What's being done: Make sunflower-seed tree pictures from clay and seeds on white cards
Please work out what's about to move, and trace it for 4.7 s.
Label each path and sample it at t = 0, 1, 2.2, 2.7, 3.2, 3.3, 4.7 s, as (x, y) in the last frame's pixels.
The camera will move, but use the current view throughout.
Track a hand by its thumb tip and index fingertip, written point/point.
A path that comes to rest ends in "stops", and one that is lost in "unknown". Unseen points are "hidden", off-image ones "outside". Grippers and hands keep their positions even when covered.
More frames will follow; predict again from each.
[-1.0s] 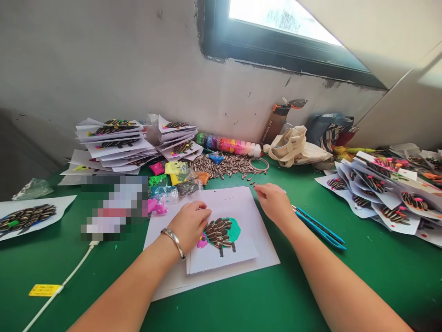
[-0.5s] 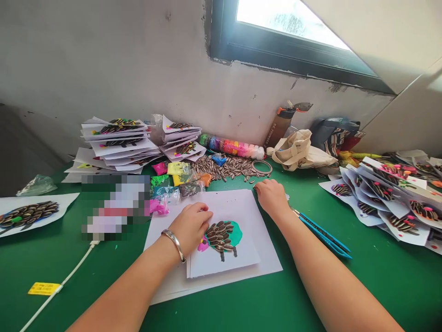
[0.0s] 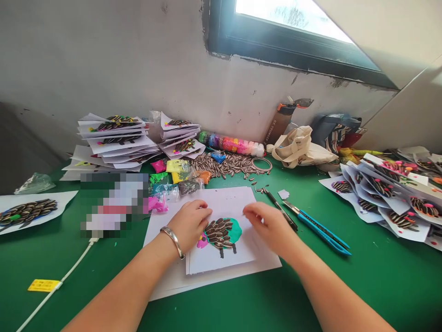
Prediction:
striped sunflower seed: (243, 215) (231, 229) hidden hidden hidden hidden hidden
striped sunflower seed: hidden hidden hidden hidden hidden (258, 183) (229, 229)
right hand: (251, 210)/(245, 212) (238, 229)/(232, 234) (237, 229)/(236, 238) (263, 194)/(257, 197) (264, 187)/(261, 190) (264, 189)/(260, 190) (239, 236)/(232, 236)

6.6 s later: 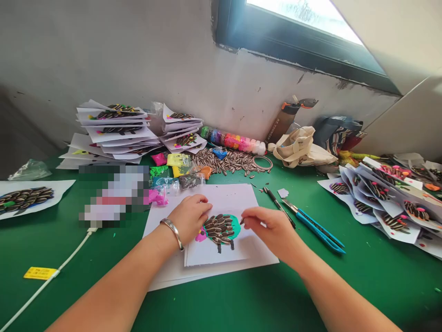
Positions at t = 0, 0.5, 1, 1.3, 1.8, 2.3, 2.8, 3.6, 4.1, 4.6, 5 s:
striped sunflower seed: (242, 222) (232, 234) (232, 234) (232, 235) (232, 235) (231, 236) (229, 236) (228, 237) (233, 236) (233, 235) hidden
right hand: (249, 216)/(242, 218) (244, 238)/(234, 240) (244, 236)/(233, 239) (246, 237)/(236, 239) (245, 236)/(233, 236) (243, 239)/(234, 242) (240, 239)/(232, 241) (234, 242)/(230, 243) (239, 240)/(235, 241) (242, 237)/(236, 243) (243, 231)/(238, 236)

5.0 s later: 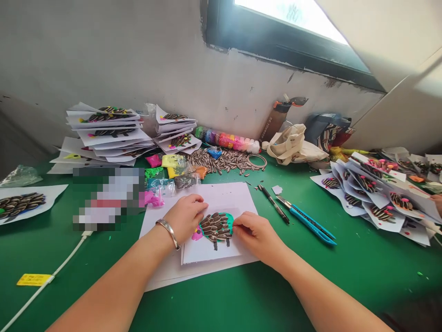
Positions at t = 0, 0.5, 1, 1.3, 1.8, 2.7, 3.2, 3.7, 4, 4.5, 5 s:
striped sunflower seed: hidden hidden (241, 174) (229, 214) stops
right hand: (239, 228)/(235, 234) (247, 168)/(242, 169) (245, 178)/(240, 178) (240, 213)/(232, 214) (239, 214)/(231, 216) (240, 213)/(235, 216) (245, 194)/(238, 196) (241, 180)/(237, 184) (243, 183)/(239, 186) (246, 193)/(243, 196) (249, 214)/(239, 213)

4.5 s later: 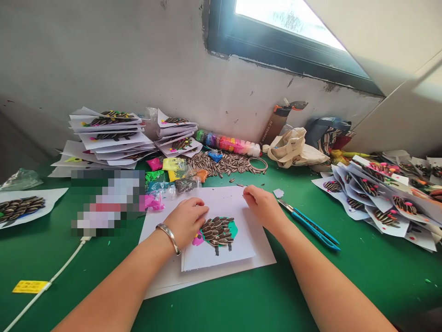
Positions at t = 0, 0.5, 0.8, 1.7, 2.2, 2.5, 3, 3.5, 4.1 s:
striped sunflower seed: hidden (244, 216) (248, 211) (236, 221) (234, 221) (231, 222) (233, 221) hidden hidden
right hand: (247, 196)/(244, 199) (251, 217)/(240, 217) (252, 217)/(245, 216) (243, 222)/(237, 224) (242, 221)/(234, 223) (240, 222)/(233, 226) (239, 223)/(235, 223) (240, 221)/(236, 227) (244, 184)/(239, 187)

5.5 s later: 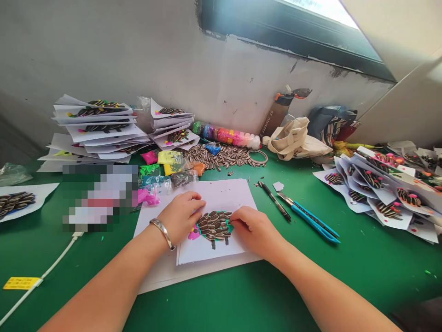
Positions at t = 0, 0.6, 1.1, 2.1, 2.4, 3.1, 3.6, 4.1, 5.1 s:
striped sunflower seed: hidden hidden hidden (237, 178) (235, 226) (231, 223) (233, 224) (231, 225) hidden
right hand: (238, 221)/(232, 225) (241, 221)/(237, 226) (237, 220)/(235, 226) (243, 180)/(233, 178) (243, 223)/(236, 224) (239, 225)/(235, 230) (240, 224)/(236, 227) (240, 226)/(235, 231) (244, 211)/(237, 202)

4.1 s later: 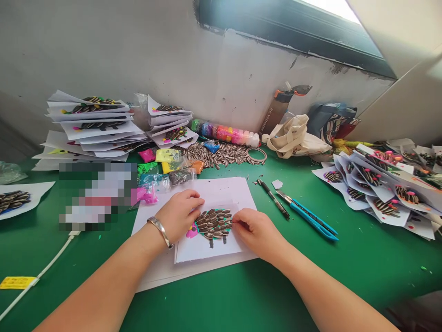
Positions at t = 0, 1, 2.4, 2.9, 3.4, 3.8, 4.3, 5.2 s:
left hand: (198, 208)/(205, 206) (196, 209)/(205, 205) (184, 192)/(191, 189) (168, 155)/(168, 150) (163, 154)/(161, 150) (150, 155)/(149, 151) unknown
right hand: (238, 224)/(233, 229) (242, 210)/(235, 200) (229, 191)/(226, 196) (238, 189)/(231, 192) (236, 189)/(230, 195) (235, 190)/(229, 196) stops

